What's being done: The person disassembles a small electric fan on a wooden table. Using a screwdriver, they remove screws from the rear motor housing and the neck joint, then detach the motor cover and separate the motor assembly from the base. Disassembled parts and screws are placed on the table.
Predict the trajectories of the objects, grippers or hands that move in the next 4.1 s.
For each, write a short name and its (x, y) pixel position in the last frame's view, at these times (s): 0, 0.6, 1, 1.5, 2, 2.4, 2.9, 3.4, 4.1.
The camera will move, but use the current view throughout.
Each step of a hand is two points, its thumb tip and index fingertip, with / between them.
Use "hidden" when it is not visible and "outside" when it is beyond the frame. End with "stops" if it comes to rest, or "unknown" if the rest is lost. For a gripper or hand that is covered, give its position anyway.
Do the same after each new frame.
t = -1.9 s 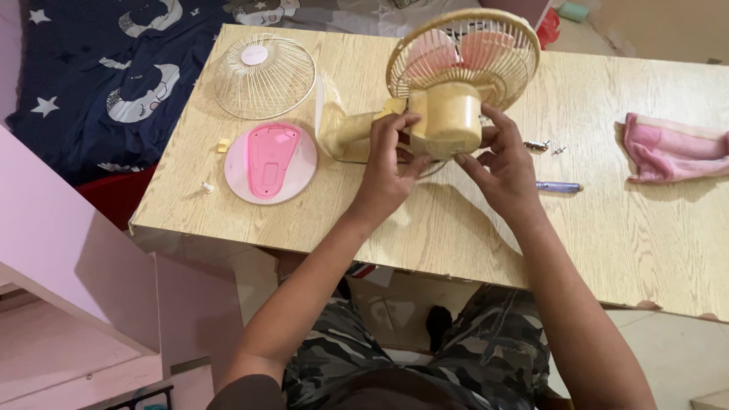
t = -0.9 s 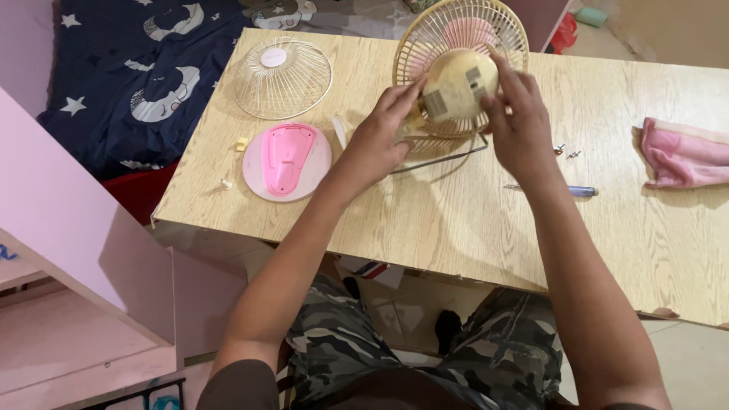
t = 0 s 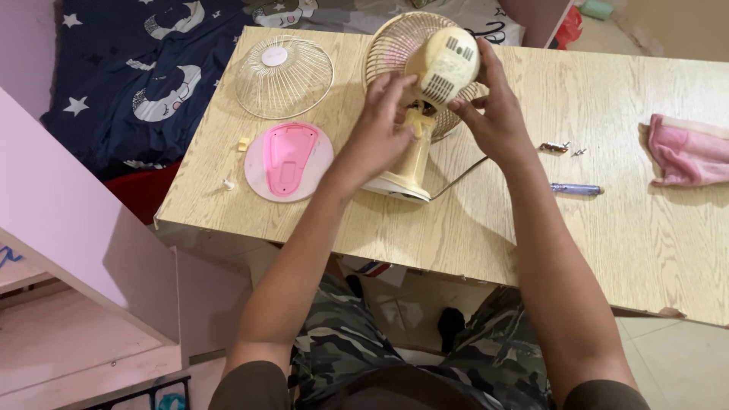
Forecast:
small cream electric fan: (426, 101) (425, 109) (422, 111) (423, 112) (423, 111) (426, 108) (417, 119) stops
left hand: (415, 127)/(415, 74) (410, 105)/(408, 83) (419, 119)/(408, 49) (421, 114)/(403, 45) (421, 106)/(402, 47) (422, 100)/(401, 50) (416, 119)/(397, 36) (510, 241)/(527, 209) (530, 191)/(552, 169)
right hand: (448, 104)/(483, 39) (438, 112)/(470, 46) (427, 128)/(458, 51) (424, 115)/(454, 54) (424, 104)/(458, 51) (429, 92)/(459, 49) (509, 131)/(509, 103) (594, 213)/(593, 185) (588, 189)/(590, 175)

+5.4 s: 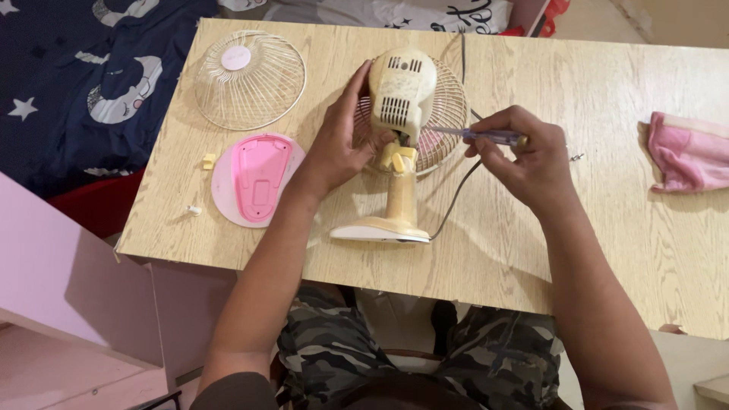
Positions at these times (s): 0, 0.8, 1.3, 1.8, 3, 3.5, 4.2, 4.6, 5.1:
small cream electric fan: (400, 133) (402, 137) (403, 140) (407, 146) (403, 151) (405, 153) (401, 145) stops
blue transparent screwdriver: (476, 134) (468, 151) (468, 146) (470, 149) (469, 153) (463, 151) (468, 145) (483, 133) (476, 130)
left hand: (398, 138)/(370, 61) (405, 139)/(371, 67) (407, 143)/(376, 70) (406, 152)/(380, 78) (399, 152)/(412, 92) (402, 152)/(412, 98) (399, 149)/(402, 92) stops
right hand: (479, 144)/(480, 132) (461, 156)/(460, 148) (470, 150)/(467, 139) (465, 156)/(465, 147) (459, 162)/(458, 152) (454, 153)/(455, 153) (463, 154)/(463, 150) (474, 138)/(475, 131) (472, 137)/(475, 128)

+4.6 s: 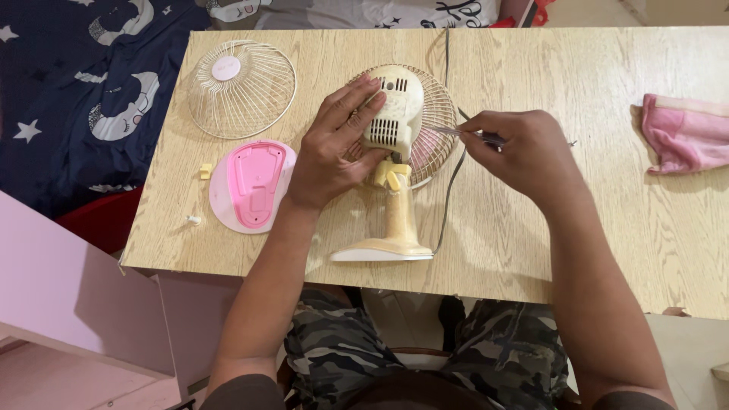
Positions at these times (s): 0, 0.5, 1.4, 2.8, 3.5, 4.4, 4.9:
small cream electric fan: (392, 151) (390, 153) (397, 156) (408, 205) (391, 194) (397, 194) (400, 194)
blue transparent screwdriver: (467, 134) (463, 130) (465, 137) (538, 146) (457, 76) (449, 90) (446, 89)
left hand: (389, 155)/(388, 99) (388, 156)/(387, 99) (395, 155)/(393, 106) (427, 198)/(458, 116) (434, 127)/(440, 98) (436, 132)/(436, 112) (432, 132)/(436, 111)
right hand: (463, 136)/(463, 129) (462, 135)/(464, 125) (467, 145)/(466, 138) (555, 144)/(573, 130) (452, 82)/(455, 20) (449, 91)/(423, 39) (427, 87)/(432, 42)

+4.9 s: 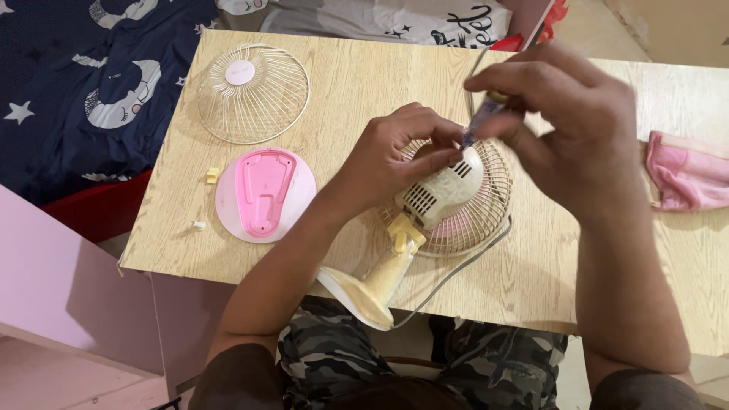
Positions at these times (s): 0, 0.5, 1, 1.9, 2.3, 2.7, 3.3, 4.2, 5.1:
blue transparent screwdriver: (478, 122) (472, 140) (476, 134) (460, 135) (465, 130) (470, 133) (481, 122) (487, 117) (485, 115)
right hand: (465, 122)/(477, 80) (475, 121)/(470, 117) (480, 116)/(487, 98) (452, 126)/(480, 107) (467, 123)/(484, 102) (478, 118)/(481, 95) (501, 112)/(507, 78) (499, 110)/(505, 80) (501, 99)/(506, 62)

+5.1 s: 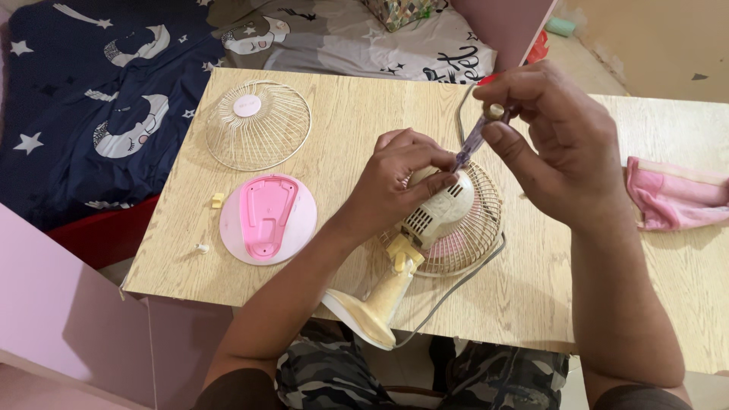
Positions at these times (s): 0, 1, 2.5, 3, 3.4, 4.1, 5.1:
blue transparent screwdriver: (474, 140) (474, 138) (471, 140) (467, 138) (472, 134) (506, 141) (516, 142)
left hand: (456, 184)/(454, 166) (455, 182)/(455, 165) (456, 187)/(451, 172) (454, 186)/(447, 170) (451, 183)/(452, 168) (447, 177)/(454, 163) (434, 173)/(441, 166)
right hand: (486, 126)/(488, 95) (491, 123)/(487, 101) (481, 130)/(475, 106) (474, 134)/(473, 107) (484, 118)/(478, 91) (536, 114)/(544, 92) (556, 122)/(562, 95)

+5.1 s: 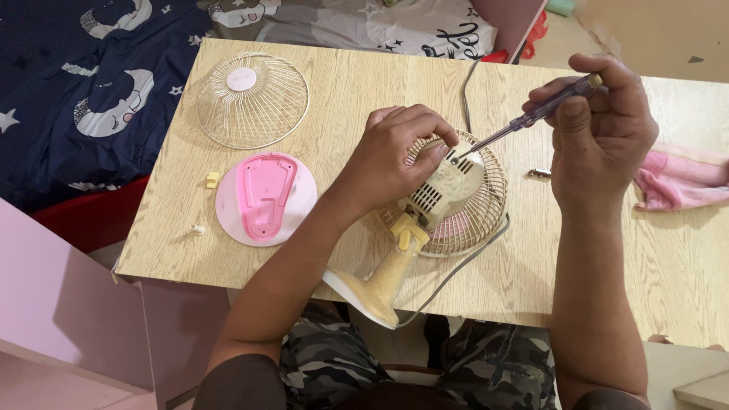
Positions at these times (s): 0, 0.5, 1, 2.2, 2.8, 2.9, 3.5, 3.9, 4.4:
blue transparent screwdriver: (527, 120) (520, 123) (520, 123) (514, 128) (509, 127) (503, 122) (494, 115) stops
left hand: (441, 152)/(448, 145) (442, 156)/(447, 147) (440, 155)/(447, 147) (445, 158)/(453, 152) (446, 162)/(452, 154) (445, 163)/(452, 154) (447, 164)/(457, 153) (449, 164)/(457, 153) (461, 162)/(456, 151)
right hand: (571, 98)/(577, 71) (556, 104)/(566, 73) (554, 103)/(565, 72) (542, 107)/(561, 72) (529, 106)/(551, 73) (519, 98)/(539, 64) (521, 95)/(536, 64) (523, 95)/(529, 77) (527, 96)/(532, 75)

